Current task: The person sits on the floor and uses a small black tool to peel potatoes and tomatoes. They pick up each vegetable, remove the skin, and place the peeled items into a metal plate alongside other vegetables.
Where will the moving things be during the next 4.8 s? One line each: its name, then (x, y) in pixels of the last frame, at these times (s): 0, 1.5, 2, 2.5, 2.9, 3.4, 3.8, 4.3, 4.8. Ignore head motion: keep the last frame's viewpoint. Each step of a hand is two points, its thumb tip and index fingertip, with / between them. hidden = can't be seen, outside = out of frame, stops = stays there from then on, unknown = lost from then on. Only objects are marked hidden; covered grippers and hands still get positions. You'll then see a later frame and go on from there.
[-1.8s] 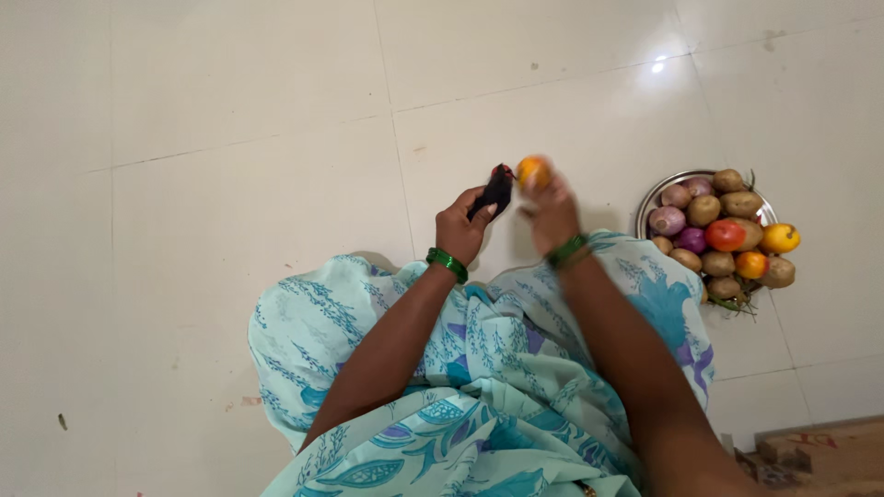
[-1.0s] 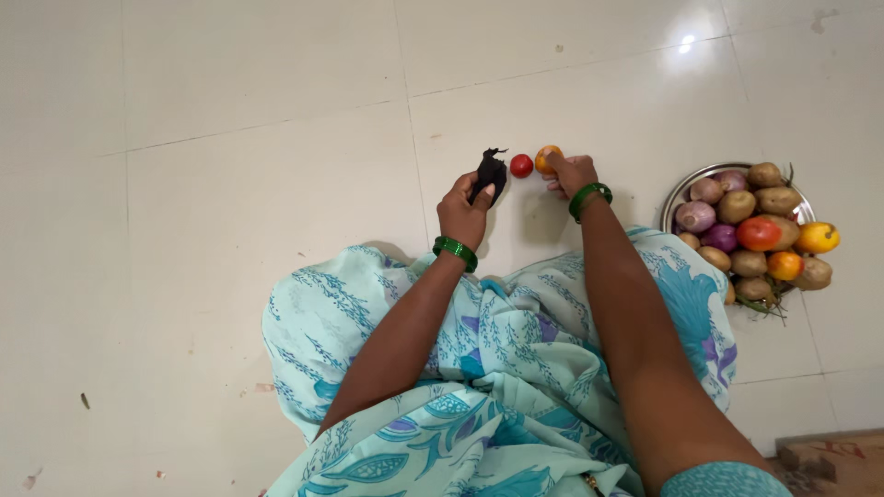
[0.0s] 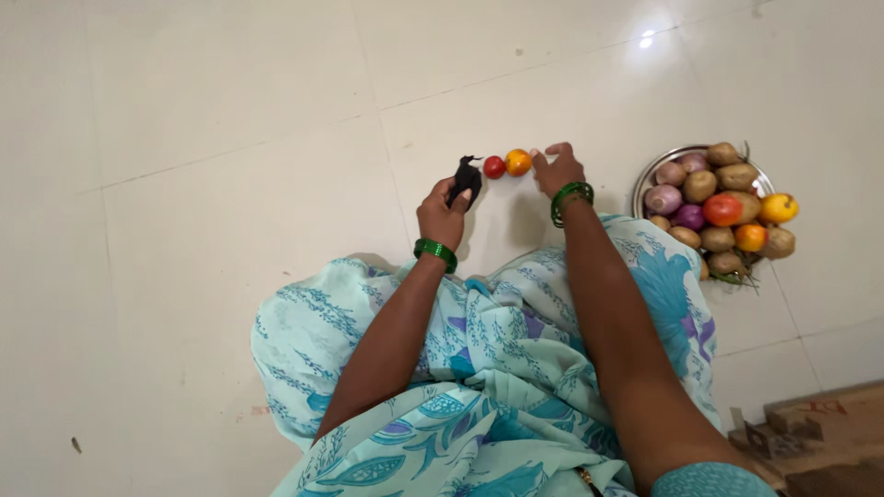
small black cloth: (466, 181) (470, 189) (473, 183) (471, 183) (451, 176) (334, 202) (217, 305) (181, 352) (231, 320)
light brown potato: (699, 185) (703, 179) (579, 158) (495, 174) (469, 214) (527, 193) (554, 176) (602, 144) (687, 88)
left hand: (468, 193)/(459, 180) (470, 200)/(463, 187) (473, 196)/(466, 181) (473, 194)/(466, 176) (448, 189)/(446, 174) (356, 205)/(342, 205) (251, 293)/(219, 309) (216, 344)/(180, 363) (90, 473)/(55, 492)
right hand: (536, 154)/(554, 154) (693, 185)/(718, 176) (581, 169)/(595, 145) (491, 179)/(501, 161) (475, 201)/(468, 194) (542, 187)/(504, 167) (710, 265)/(632, 207) (764, 270)/(685, 211) (673, 56)/(609, 27)

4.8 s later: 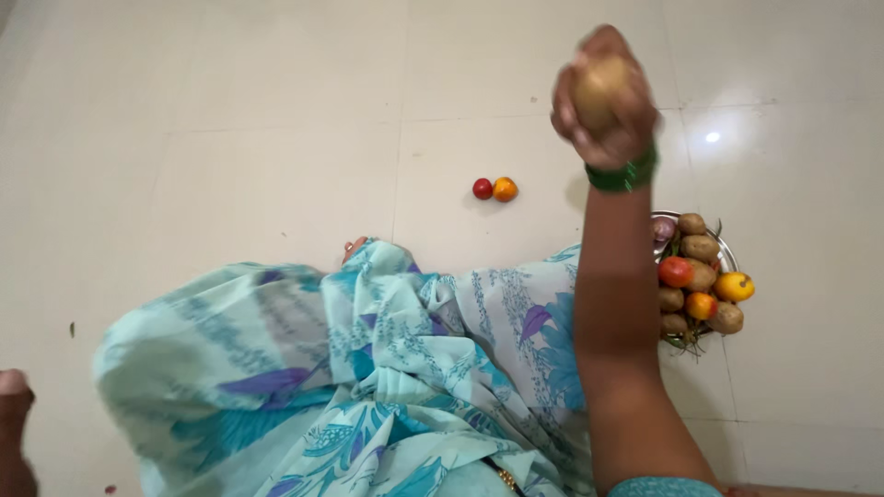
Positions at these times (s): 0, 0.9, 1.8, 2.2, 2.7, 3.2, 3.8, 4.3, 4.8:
small black cloth: (251, 250) (348, 214) (387, 233) (389, 262) (384, 235) (417, 237) (579, 134) (583, 128) (594, 139)
light brown potato: (602, 92) (524, 184) (530, 207) (533, 214) (521, 212) (555, 173) (572, 167) hidden hidden
left hand: (101, 331)/(70, 336) (363, 230)/(357, 217) (409, 246)/(399, 242) (411, 271)/(402, 270) (401, 246)/(397, 241) (427, 238)/(426, 239) (573, 138)/(582, 110) (581, 128)/(583, 118) (588, 147)/(594, 121)
right hand: (628, 94)/(589, 70) (520, 181)/(515, 186) (455, 249)/(460, 241) (532, 197)/(531, 199) (511, 216)/(519, 201) (551, 182)/(564, 158) (562, 173)/(579, 147) (562, 163)/(586, 134) (583, 153)/(595, 132)

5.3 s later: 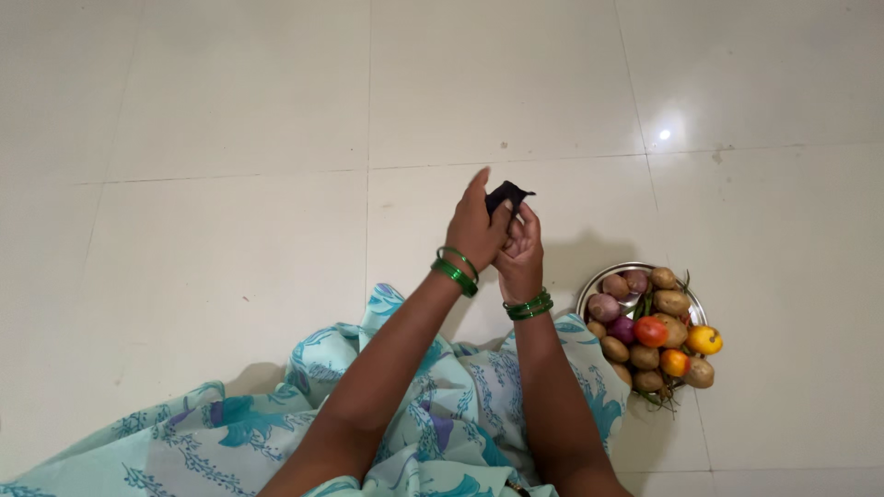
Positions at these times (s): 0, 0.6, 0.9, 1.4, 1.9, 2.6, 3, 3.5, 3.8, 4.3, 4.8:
small black cloth: (506, 197) (519, 208) (502, 196) (516, 214) (480, 187) (463, 164) (509, 206) (504, 218) (499, 212) (487, 206) (493, 200)
light brown potato: hidden hidden (496, 241) (515, 206) (517, 213) (479, 229) hidden hidden hidden (498, 223) (493, 226)
left hand: (506, 206)/(486, 176) (516, 217)/(512, 191) (497, 199)/(484, 178) (504, 215)/(508, 198) (480, 198)/(460, 196) (463, 180)/(448, 182) (496, 210)/(484, 206) (489, 211)/(497, 186) (501, 215)/(496, 193) (480, 198)/(478, 189) (487, 197)/(492, 193)
right hand: (487, 241)/(513, 201) (506, 226)/(518, 205) (478, 253)/(501, 212) (500, 231)/(527, 199) (507, 225)/(533, 200) (466, 250)/(489, 208) (493, 232)/(518, 205) (480, 236)/(509, 209) (474, 240)/(504, 210) (475, 239)/(510, 201) (474, 242)/(500, 205)

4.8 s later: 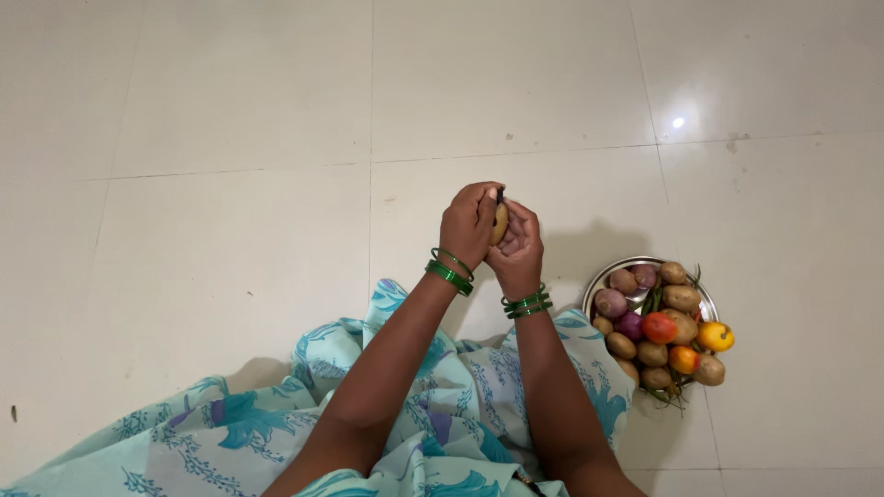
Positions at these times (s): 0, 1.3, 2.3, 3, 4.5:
light brown potato: (499, 222) hidden hidden (518, 225) hidden
left hand: (492, 193)/(497, 188) (534, 234)/(522, 191) (542, 230)/(535, 194) (515, 209)/(514, 179) (530, 221)/(510, 182)
right hand: (479, 238)/(506, 200) (518, 218)/(516, 199) (526, 225)/(521, 204) (508, 227)/(518, 199) (522, 215)/(519, 192)

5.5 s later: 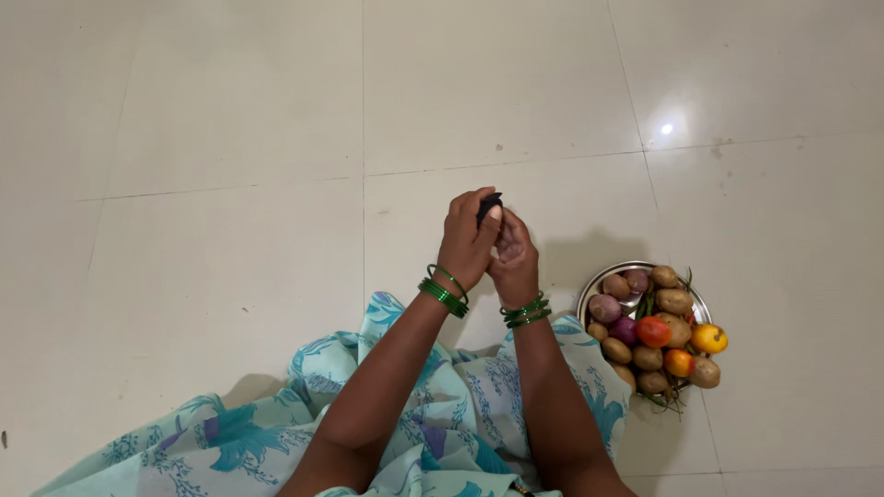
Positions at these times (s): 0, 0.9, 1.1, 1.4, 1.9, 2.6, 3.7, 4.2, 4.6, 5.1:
small black cloth: (490, 207) (503, 213) (503, 213) (504, 214) (505, 217) (507, 221) (514, 232) (512, 228) (504, 224) (499, 222)
left hand: (497, 212)/(491, 190) (539, 244)/(511, 198) (541, 245)/(511, 200) (542, 244)/(511, 199) (538, 241)/(510, 198) (523, 229)/(507, 200) (517, 240)/(514, 220) (514, 239)/(508, 211) (507, 234)/(501, 206) (502, 229)/(496, 206)
right hand: (475, 246)/(497, 205) (522, 226)/(497, 212) (530, 227)/(499, 211) (524, 228)/(500, 210) (525, 224)/(498, 209) (498, 242)/(496, 217) (541, 231)/(511, 223) (522, 236)/(510, 221) (510, 237)/(501, 221) (501, 244)/(493, 223)

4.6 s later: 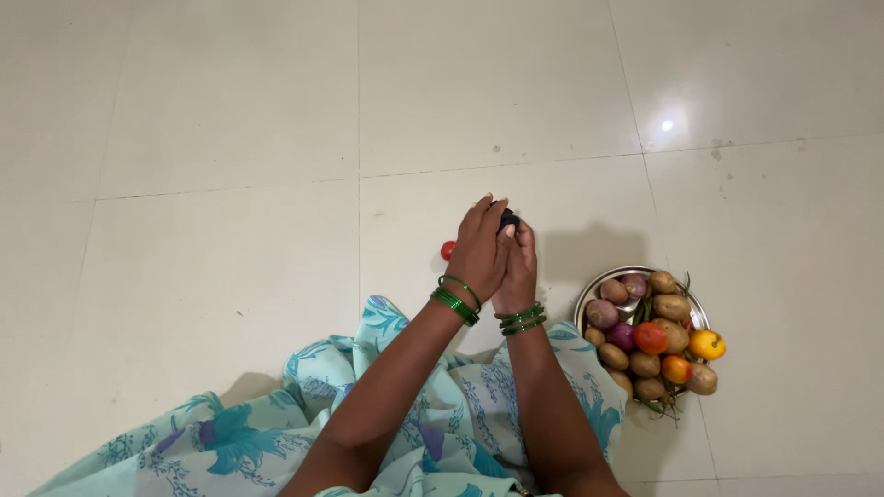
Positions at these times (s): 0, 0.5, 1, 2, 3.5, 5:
left hand: (509, 230)/(503, 201) (504, 225)/(499, 201) (496, 218)/(495, 200) (494, 213)/(496, 198) (505, 233)/(500, 205) (510, 236)/(508, 217)
right hand: (513, 232)/(504, 216) (504, 239)/(495, 218) (494, 254)/(490, 221) (522, 234)/(491, 214) (513, 234)/(492, 223) (527, 236)/(505, 234)

